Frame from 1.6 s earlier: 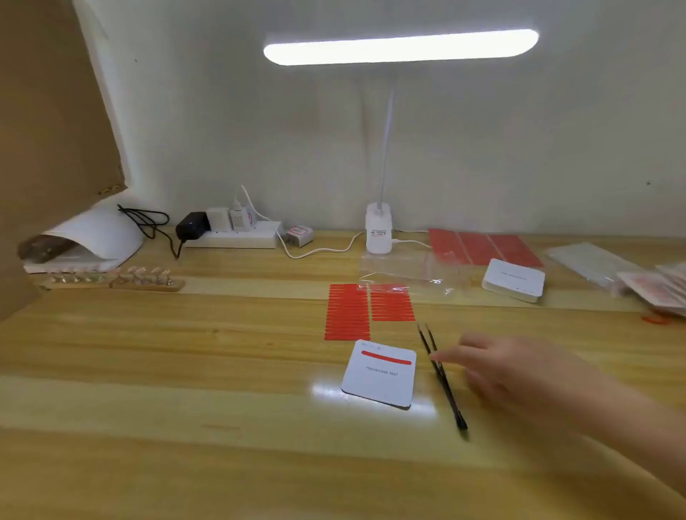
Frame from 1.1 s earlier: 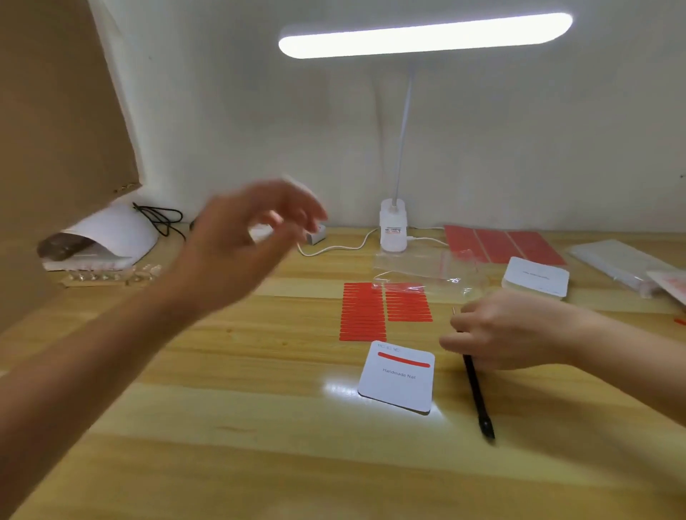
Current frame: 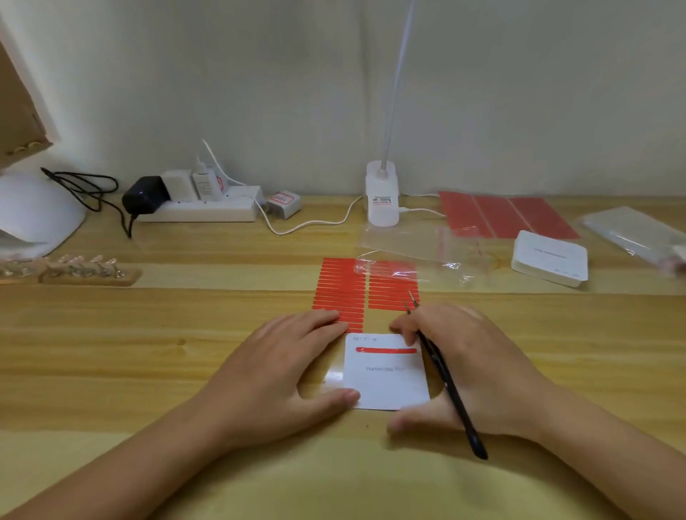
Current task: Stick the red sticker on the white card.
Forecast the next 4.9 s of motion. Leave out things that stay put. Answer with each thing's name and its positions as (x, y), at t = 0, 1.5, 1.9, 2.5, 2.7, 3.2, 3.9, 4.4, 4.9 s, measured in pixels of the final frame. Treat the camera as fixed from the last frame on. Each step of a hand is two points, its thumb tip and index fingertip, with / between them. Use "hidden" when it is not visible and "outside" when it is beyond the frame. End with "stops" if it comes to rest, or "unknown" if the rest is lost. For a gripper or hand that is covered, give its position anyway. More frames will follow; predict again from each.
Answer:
black tweezers: (448, 381) hidden hidden hidden (476, 348) (484, 336) (484, 307) (491, 333) (467, 345)
white Handmade Nail card: (386, 371) hidden hidden hidden (393, 351) stops
red sticker backing strip: (386, 351) hidden hidden hidden (393, 332) stops
wooden nail holder: (90, 276) (90, 276) (171, 279) (303, 284) (350, 286) (324, 291) stops
wooden nail holder: (19, 273) (19, 273) (19, 273) (19, 273) (19, 273) (19, 273) outside (116, 280) (275, 284)

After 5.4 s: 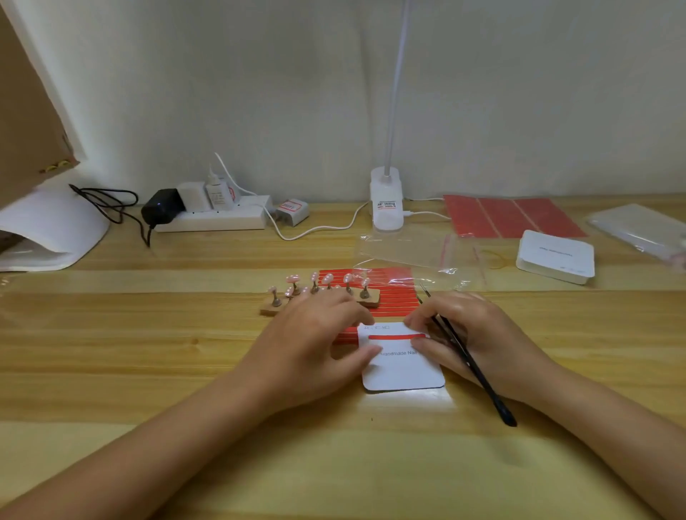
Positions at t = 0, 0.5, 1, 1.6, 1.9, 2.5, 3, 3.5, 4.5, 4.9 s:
black tweezers: (468, 359) (469, 347) (512, 325) (486, 356) (485, 354) (486, 354) (485, 356) (484, 357) (481, 363) (481, 362)
white Handmade Nail card: (400, 356) (395, 353) (411, 318) (408, 326) (408, 329) stops
red sticker backing strip: (397, 337) (391, 332) (409, 297) (403, 306) (411, 307) (408, 309) stops
left hand: (381, 347)/(371, 326) (399, 380)/(375, 320) (386, 308)/(398, 295) (391, 312)/(405, 302) (388, 312)/(407, 302) (386, 321)/(413, 314) (383, 319)/(410, 319) (384, 319)/(407, 318) stops
right hand: (409, 344)/(410, 329) (410, 328)/(423, 326) (434, 292)/(458, 294) (399, 322)/(403, 312) (406, 323)/(422, 317) (409, 318)/(425, 327) (410, 320)/(424, 328) (409, 321)/(425, 331) (407, 318)/(422, 331) (406, 317)/(419, 324)

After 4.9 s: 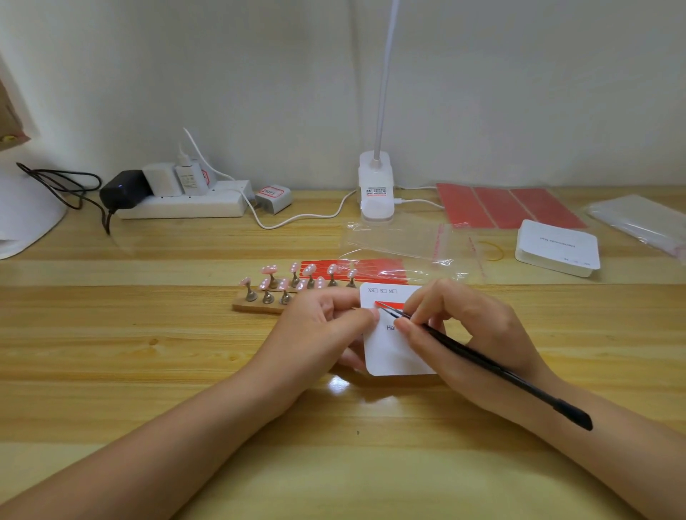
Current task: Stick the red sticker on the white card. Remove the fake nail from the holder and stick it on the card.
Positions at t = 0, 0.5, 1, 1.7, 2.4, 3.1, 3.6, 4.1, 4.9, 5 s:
black tweezers: (486, 365) (517, 341) (481, 372) (487, 370) (598, 267) outside (585, 292) (483, 370) (536, 307) (529, 302)
white Handmade Nail card: (397, 330) (404, 325) (397, 328) (402, 327) (402, 328) (424, 383) (424, 383) (390, 393) stops
red sticker backing strip: (397, 306) (404, 301) (398, 304) (400, 303) (503, 233) (576, 274) stops
wooden nail holder: (268, 303) (268, 303) (268, 303) (268, 303) (268, 303) (268, 303) (268, 303) (279, 306) (433, 305) (437, 290)
pink fake nail: hidden hidden hidden hidden hidden hidden (247, 282) (240, 282) (395, 239) (423, 222)
pink fake nail: hidden hidden hidden hidden hidden hidden (265, 283) (265, 285) (410, 256) (426, 242)
left hand: (373, 313)/(400, 308) (369, 313)/(397, 302) (374, 312)/(401, 301) (374, 312)/(401, 299) (371, 313)/(400, 299) (389, 333)/(409, 294) (270, 303)/(256, 236) (253, 319)/(255, 277) (369, 289)/(362, 236) (368, 299)/(367, 254)
right hand: (398, 313)/(413, 320) (429, 284)/(441, 283) (403, 307)/(411, 317) (417, 299)/(413, 311) (510, 213)/(529, 216) (575, 222)/(587, 220) (444, 318)/(478, 311) (401, 411)/(415, 341) (423, 297)/(442, 280) (438, 273)/(457, 265)

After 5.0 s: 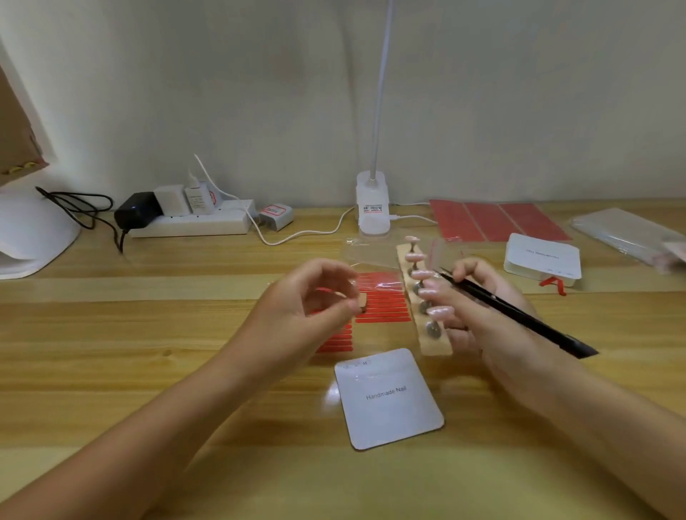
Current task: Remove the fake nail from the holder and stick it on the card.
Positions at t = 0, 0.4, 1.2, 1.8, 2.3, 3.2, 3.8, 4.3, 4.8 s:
black tweezers: (508, 310) (494, 332) (520, 329) (504, 336) (486, 351) (493, 335) (497, 332) (490, 348) (504, 320)
wooden nail holder: (423, 300) (408, 307) (353, 325) (378, 323) (378, 320) (382, 323) (386, 324) stops
pink fake nail: (413, 240) (439, 257) (391, 305) (392, 306) (393, 306) (394, 308) (396, 306) (397, 306) (436, 278)
pink fake nail: (416, 257) (423, 269) (370, 304) hidden hidden hidden hidden hidden hidden
left hand: (365, 309)/(364, 269) (401, 346)/(397, 303) (321, 337)/(325, 307) (398, 320)/(404, 277) (394, 314)/(402, 285) (397, 316)/(400, 293) (391, 317)/(395, 299) (393, 316)/(397, 298) (387, 315)/(392, 302)
right hand: (428, 285)/(445, 278) (416, 294)/(449, 291) (463, 254)/(443, 285) (426, 310)/(444, 303) (402, 328)/(419, 324) (408, 309)/(428, 317) (414, 297)/(434, 309) (412, 308)/(421, 307) (442, 281)/(448, 286)

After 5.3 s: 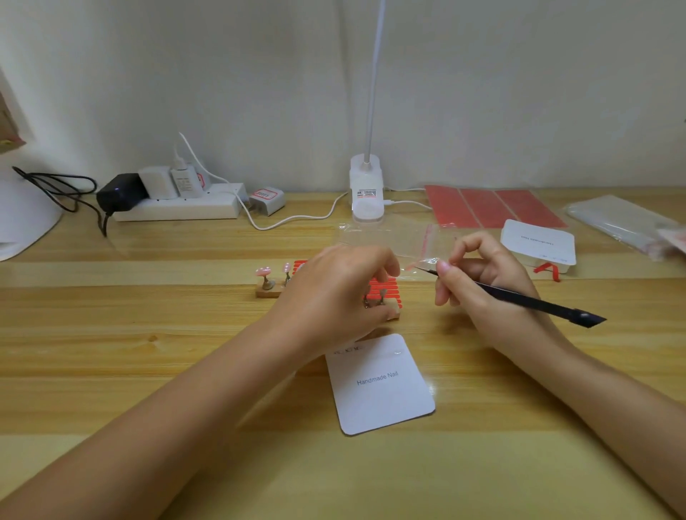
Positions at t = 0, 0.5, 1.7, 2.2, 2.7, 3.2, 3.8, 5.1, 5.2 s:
black tweezers: (509, 297) (523, 307) (517, 414) (536, 425) (492, 369) (489, 368) (493, 362) (524, 347) (521, 349)
wooden nail holder: (373, 306) (343, 309) stops
pink fake nail: (411, 265) (417, 260) (399, 359) (400, 358) (405, 359) stops
left hand: (396, 302)/(399, 270) (407, 389)/(392, 350) (400, 396)/(395, 349) (399, 397)/(395, 349) (403, 399)/(398, 343) stops
right hand: (434, 260)/(450, 264) (437, 259)/(454, 262) (419, 347)/(426, 366) (429, 370)/(433, 377) (401, 369)/(411, 357) (404, 361)/(407, 356) (406, 364)/(412, 354) (439, 347)/(461, 352) (435, 348)/(461, 358)

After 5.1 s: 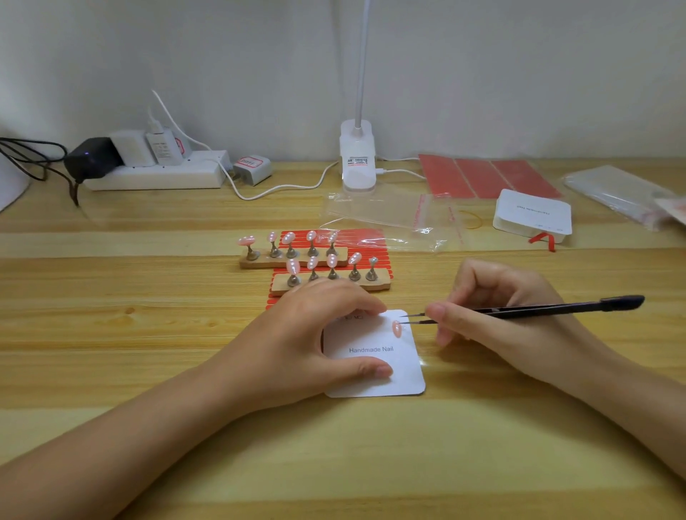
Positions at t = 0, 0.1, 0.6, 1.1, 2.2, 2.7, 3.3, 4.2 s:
black tweezers: (520, 312) (517, 314) (511, 315) (516, 329) (539, 312) (468, 300) (464, 304) (489, 261)
wooden nail holder: (331, 278) (331, 278) (331, 278) (331, 278) (351, 278) (354, 280) stops
pink fake nail: (355, 258) (355, 258) (355, 258) (355, 258) (355, 259) (363, 262) (362, 261) (380, 236)
left hand: (393, 369)/(391, 315) (395, 368)/(393, 315) (396, 368)/(393, 313) (395, 364)/(392, 313) (365, 270)/(378, 227) (368, 273)/(374, 238) (368, 273)/(373, 240) (379, 250)/(383, 199)
right hand: (431, 313)/(454, 319) (426, 314)/(453, 325) (421, 309)/(452, 329) (412, 322)/(453, 336) (447, 292)/(467, 303) (377, 265)/(396, 268) (377, 267)/(388, 273) (419, 220)/(426, 243)

